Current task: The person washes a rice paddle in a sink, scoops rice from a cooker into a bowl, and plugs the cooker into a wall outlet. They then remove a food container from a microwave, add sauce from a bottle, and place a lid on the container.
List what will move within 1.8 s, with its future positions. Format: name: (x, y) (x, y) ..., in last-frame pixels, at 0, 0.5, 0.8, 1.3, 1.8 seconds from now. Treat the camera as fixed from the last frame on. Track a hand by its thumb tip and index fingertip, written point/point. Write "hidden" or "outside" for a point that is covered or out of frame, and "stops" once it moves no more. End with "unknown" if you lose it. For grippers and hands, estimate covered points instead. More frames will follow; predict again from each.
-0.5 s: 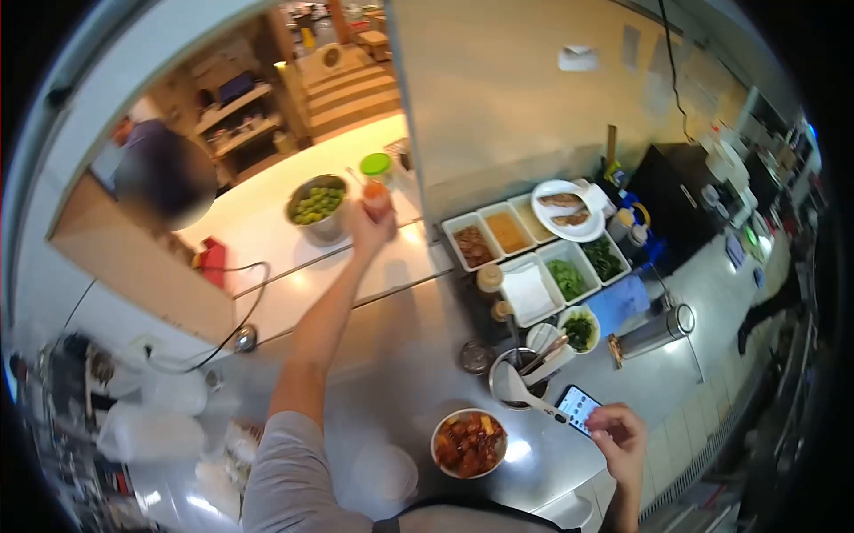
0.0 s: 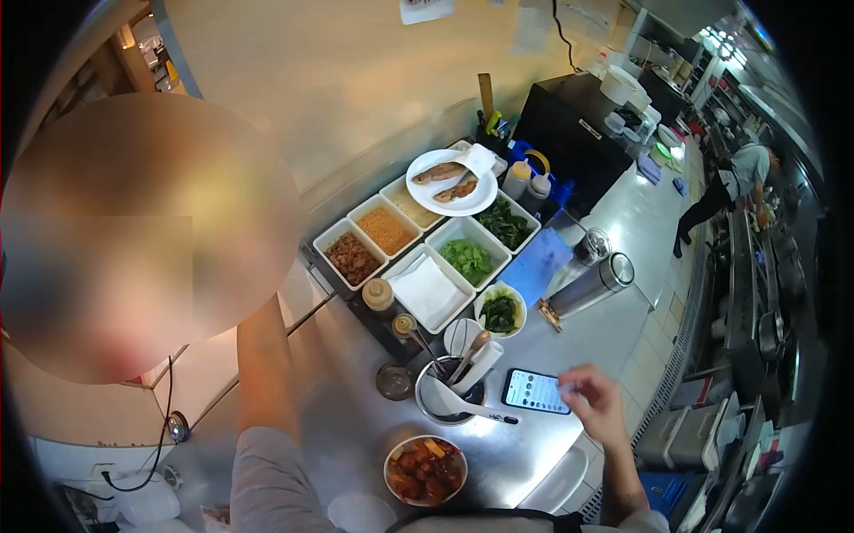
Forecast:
clear round plastic lid: (362, 514) (362, 514) (361, 514) (353, 502) (341, 496)
dark sauce squeeze bottle with yellow cap: (515, 180) (524, 178) (518, 173) (609, 262) (511, 498)
red sauce squeeze bottle with orange cap: (241, 242) (252, 235) (258, 231) stops
left hand: (270, 206)/(259, 208) (326, 451)/(297, 431) (374, 530)/(345, 523) (397, 532)/(356, 502) (376, 532)/(350, 513)
right hand: (564, 392)/(565, 378) (516, 180)/(530, 164) (509, 166)/(526, 158) (623, 231)/(610, 207) (488, 495)/(483, 488)

